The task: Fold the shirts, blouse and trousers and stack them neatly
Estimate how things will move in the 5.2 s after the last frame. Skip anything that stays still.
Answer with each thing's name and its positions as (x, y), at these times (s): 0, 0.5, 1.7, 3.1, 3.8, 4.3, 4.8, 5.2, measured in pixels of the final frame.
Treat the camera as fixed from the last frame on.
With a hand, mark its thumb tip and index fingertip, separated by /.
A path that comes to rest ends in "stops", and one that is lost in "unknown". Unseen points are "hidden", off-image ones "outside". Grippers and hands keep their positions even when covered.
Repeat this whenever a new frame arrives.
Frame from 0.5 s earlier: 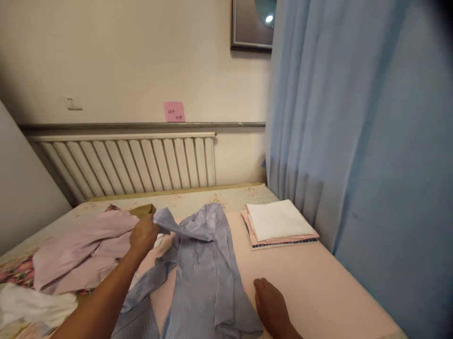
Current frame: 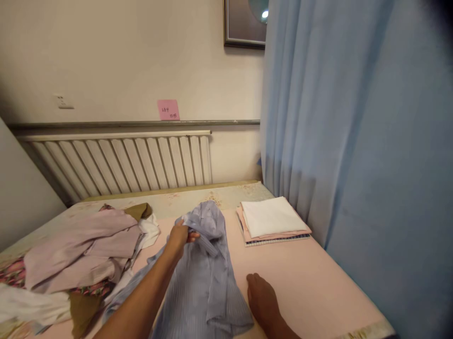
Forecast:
right hand: (255, 285)/(249, 284) (255, 285)/(250, 286) (254, 287)/(250, 289) (254, 287)/(250, 289) (252, 287)/(248, 284) (253, 287)/(248, 285) (253, 285)/(249, 285) (241, 309)/(237, 301)

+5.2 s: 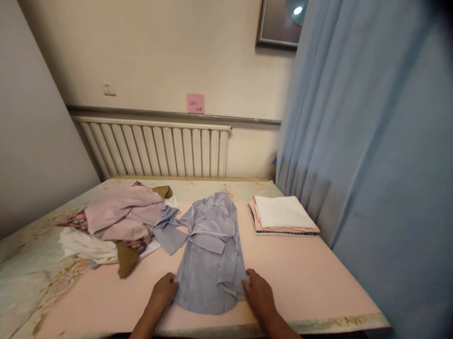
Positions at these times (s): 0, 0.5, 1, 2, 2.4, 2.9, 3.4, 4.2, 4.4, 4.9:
left hand: (174, 284)/(176, 285) (173, 294)/(174, 296) (173, 296)/(175, 298) (174, 294)/(174, 298) (178, 303)/(176, 284) (180, 301)/(180, 285) (179, 311)/(185, 292) (176, 310)/(184, 290) (180, 310)/(184, 290) (219, 326)/(225, 310)
right hand: (249, 280)/(246, 274) (262, 285)/(255, 278) (244, 287)/(236, 283) (282, 276)/(278, 277) (276, 275)/(271, 265) (274, 275)/(269, 272) (275, 271)/(271, 272) (245, 302)/(243, 307) (244, 291)/(242, 296) (242, 287)/(239, 293)

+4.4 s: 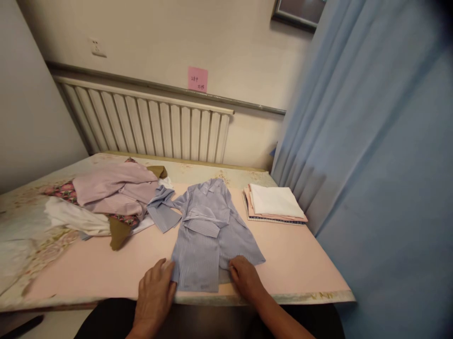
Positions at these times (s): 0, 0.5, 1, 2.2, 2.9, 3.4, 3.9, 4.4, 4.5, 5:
left hand: (172, 281)/(176, 264) (208, 295)/(214, 282) (207, 270)/(208, 277) (168, 261)/(170, 254) (173, 269)/(175, 260) (157, 271)/(161, 262) (150, 286)/(156, 273) (152, 291)/(158, 284) (151, 292)/(158, 282) (161, 270)/(160, 274)
right hand: (234, 267)/(231, 271) (231, 264)/(228, 269) (234, 262)/(228, 265) (259, 253)/(254, 244) (266, 259)/(263, 254) (275, 260)/(269, 258) (271, 270)/(264, 264) (276, 274)/(268, 265) (278, 272)/(270, 263) (262, 253)/(263, 256)

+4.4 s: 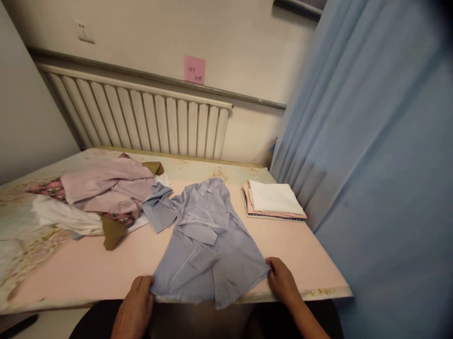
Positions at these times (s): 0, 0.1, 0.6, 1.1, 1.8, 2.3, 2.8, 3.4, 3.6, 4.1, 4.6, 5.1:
light blue striped shirt: (207, 238) (208, 238) (206, 240) (206, 241) (206, 238) (207, 237) (205, 232) (204, 226) stops
left hand: (148, 292)/(155, 284) (147, 292)/(154, 282) (157, 270)/(157, 274) (153, 279)/(153, 280) (165, 252)/(167, 253) (170, 244)/(171, 247) (177, 235)/(178, 233) stops
right hand: (275, 271)/(267, 263) (277, 269)/(269, 261) (261, 250)/(262, 254) (264, 251)/(263, 255) (250, 228)/(250, 231) (250, 227)/(250, 227) (239, 209)/(234, 206) (172, 211)/(173, 211) (171, 206)/(172, 207) (187, 195)/(186, 198) (179, 192)/(181, 191) (181, 193)/(182, 191)

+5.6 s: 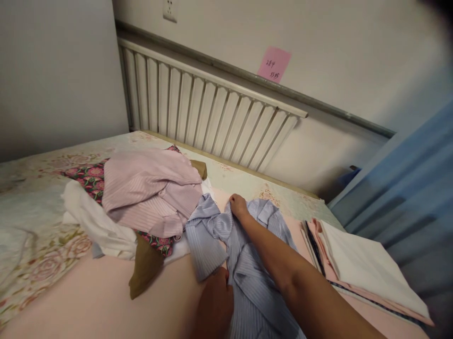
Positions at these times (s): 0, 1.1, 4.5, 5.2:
right hand: (233, 200)/(230, 200) (229, 212)/(223, 205) (257, 205)/(260, 203) (253, 201)/(250, 198)

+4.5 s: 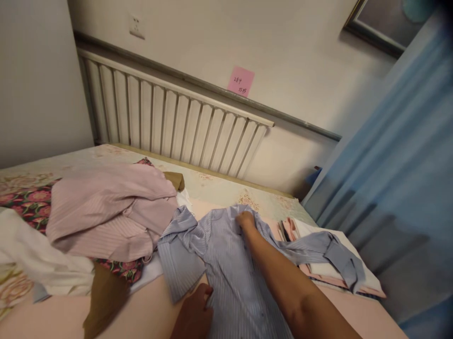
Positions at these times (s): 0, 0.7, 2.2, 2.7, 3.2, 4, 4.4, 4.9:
light blue striped shirt: (239, 278) (239, 276) (245, 302) (244, 291) (242, 293) (244, 295) (243, 298) (244, 301)
left hand: (202, 312)/(211, 295) (203, 314)/(212, 298) (204, 303)/(205, 296) (200, 303)/(204, 292) (197, 308)/(202, 297) (198, 309)/(202, 294) (205, 295)/(205, 285) (204, 303)/(206, 290)
right hand: (235, 212)/(238, 210) (231, 209)/(228, 206) (269, 273)/(264, 272) (253, 240)/(248, 237) (252, 237)/(248, 237) (251, 239)/(248, 241) (239, 247)/(233, 246) (201, 256)/(203, 255)

